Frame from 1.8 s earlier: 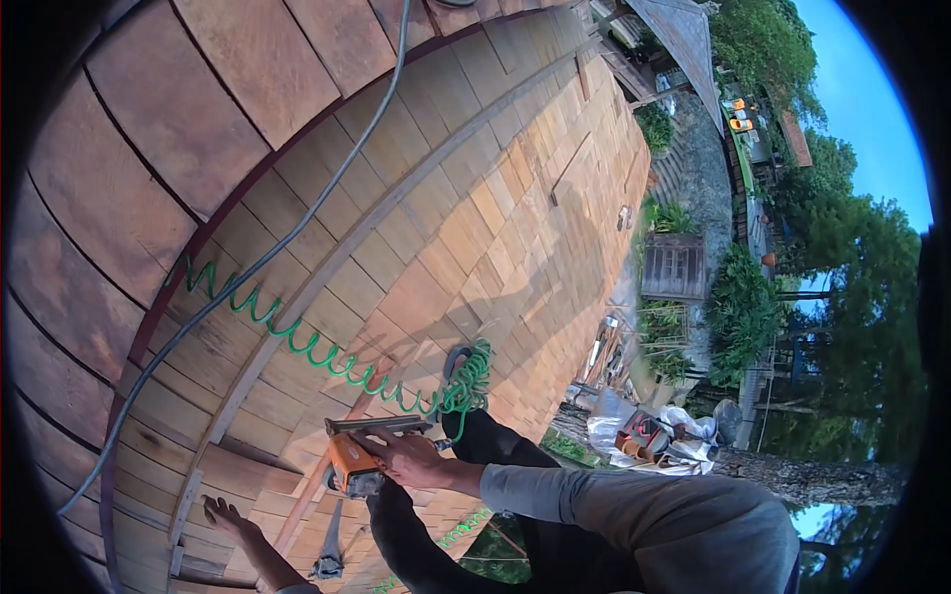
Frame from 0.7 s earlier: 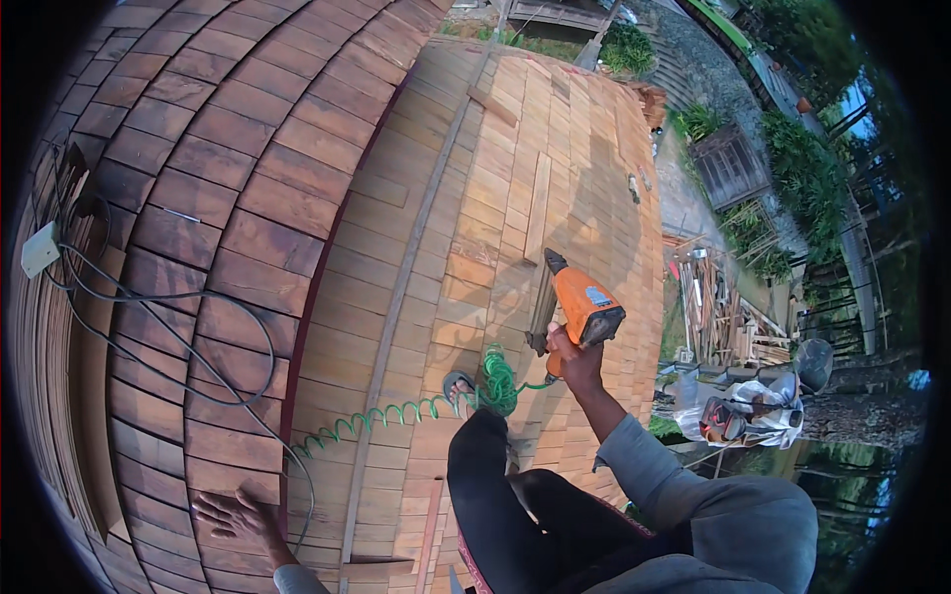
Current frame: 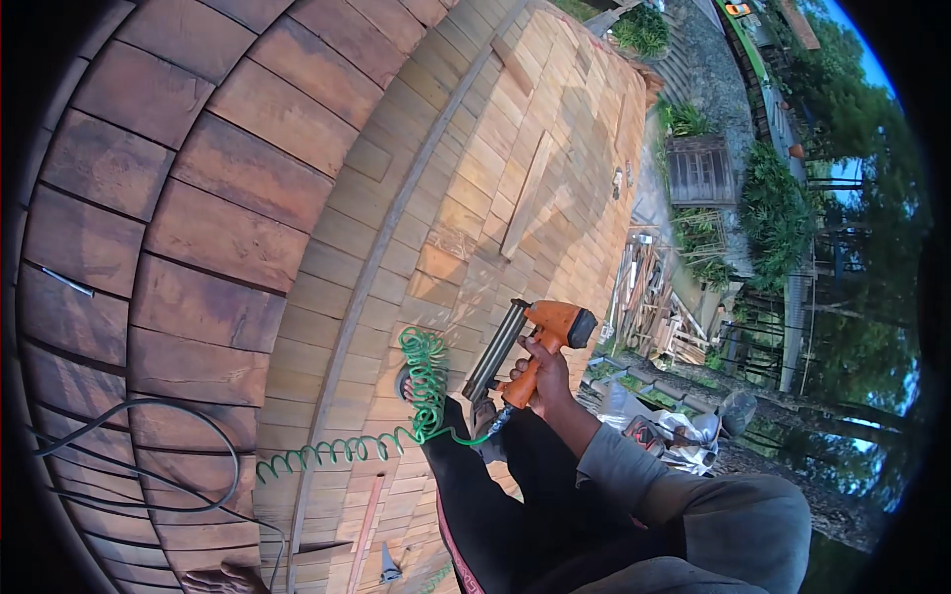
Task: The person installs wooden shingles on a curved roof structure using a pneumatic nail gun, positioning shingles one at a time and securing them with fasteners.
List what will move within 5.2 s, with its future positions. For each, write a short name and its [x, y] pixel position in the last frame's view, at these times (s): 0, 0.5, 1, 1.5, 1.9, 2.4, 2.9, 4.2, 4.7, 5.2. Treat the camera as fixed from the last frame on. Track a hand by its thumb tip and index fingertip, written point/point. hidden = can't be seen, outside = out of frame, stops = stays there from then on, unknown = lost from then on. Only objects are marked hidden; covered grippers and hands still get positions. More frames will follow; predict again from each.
orange pneumatic nail gun: [535, 342] [535, 192] [540, 181] [539, 188] [536, 189] [542, 184] [539, 176] [537, 91] [520, 86] [538, 82]
green coiled air hose: [425, 386] [465, 277] [419, 254] [418, 259] [419, 261] [509, 221] [507, 208] [498, 203] [494, 179] [504, 177]
pale wooden shingle: [367, 157] [367, 157] [367, 157] [367, 157] [356, 154] [349, 152] [338, 167] [358, 186] [305, 178] [316, 177]
left hand: [224, 555]/[204, 564] [280, 533]/[266, 547] [405, 185]/[416, 192] [399, 177]/[407, 182] [387, 168]/[392, 177] [387, 166]/[392, 179] [377, 180]/[391, 191] [382, 184]/[388, 197] [369, 189]/[378, 201] [372, 191]/[385, 207]
right hand: [531, 339]/[530, 339] [522, 200]/[524, 200] [534, 181]/[535, 183] [532, 189]/[534, 192] [530, 188]/[532, 193] [532, 185]/[532, 191] [529, 177]/[531, 180] [533, 85]/[532, 86] [520, 82]/[524, 81] [529, 79]/[532, 79]

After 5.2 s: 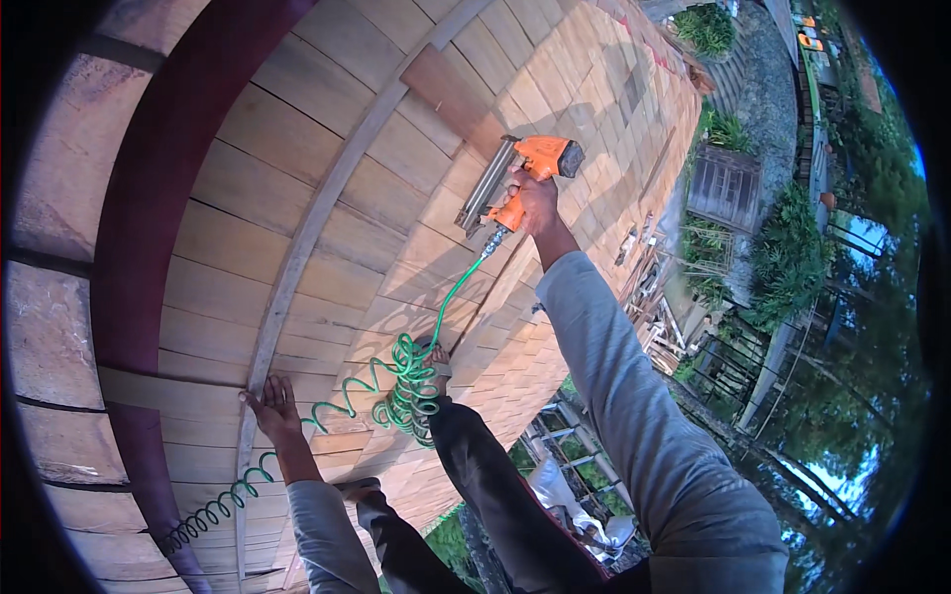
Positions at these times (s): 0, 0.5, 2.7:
orange pneumatic nail gun: [523, 175] [511, 231] [525, 281]
green coiled air hose: [407, 386] [394, 412] [421, 419]
pale wooden shingle: [171, 395] [202, 397] [151, 387]
right hand: [508, 167]/[514, 165] [514, 218]/[511, 218] [550, 281]/[534, 278]

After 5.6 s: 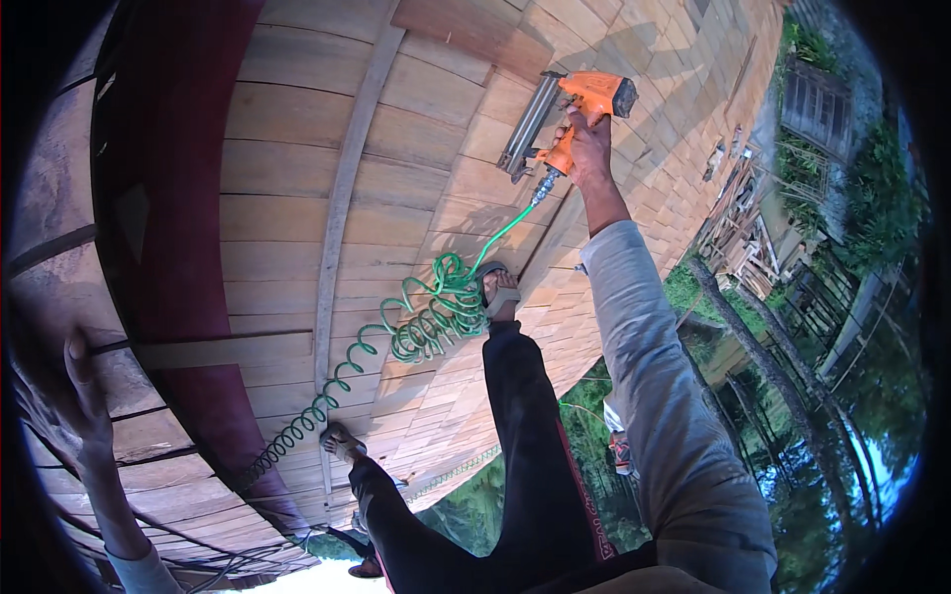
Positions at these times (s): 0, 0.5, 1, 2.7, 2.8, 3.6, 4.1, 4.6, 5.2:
orange pneumatic nail gun: [572, 119] [584, 100] [480, 339] [371, 501] [372, 503] [384, 519] [409, 499] [398, 499] [393, 499]
green coiled air hose: [441, 309] [449, 307] [342, 433] [376, 500] [376, 502] [372, 515] [403, 494] [391, 496] [387, 497]
right hand: [568, 108]/[581, 99] [577, 88]/[581, 81] [461, 357]/[474, 333] [384, 506]/[363, 500] [385, 509]/[364, 503] [392, 524]/[376, 517] [418, 504]/[403, 496] [407, 506]/[393, 497] [402, 504]/[387, 497]

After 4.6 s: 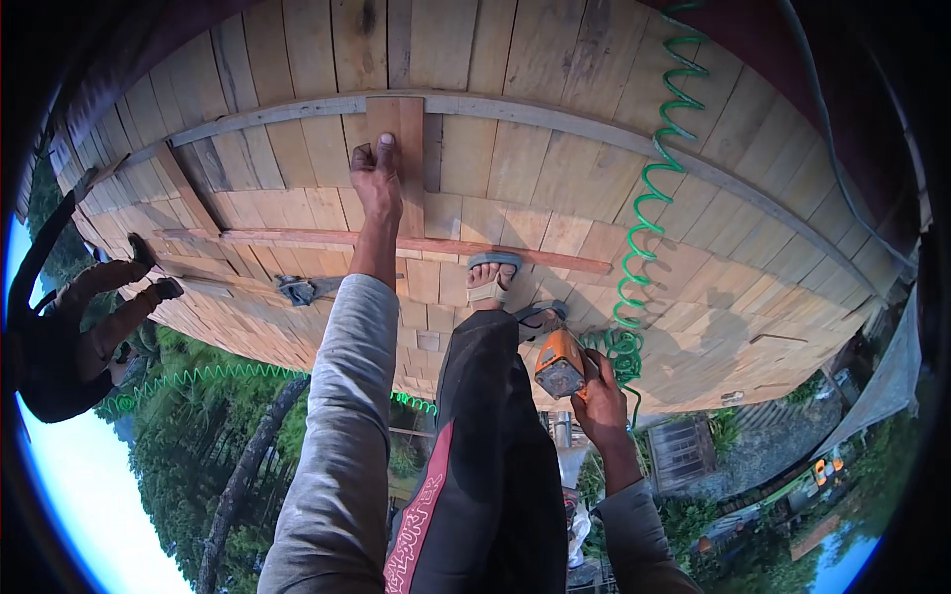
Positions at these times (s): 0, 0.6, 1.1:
orange pneumatic nail gun: [562, 364] [551, 352] [551, 347]
right hand: [580, 395]/[584, 353] [571, 383]/[573, 338] [571, 376]/[572, 334]

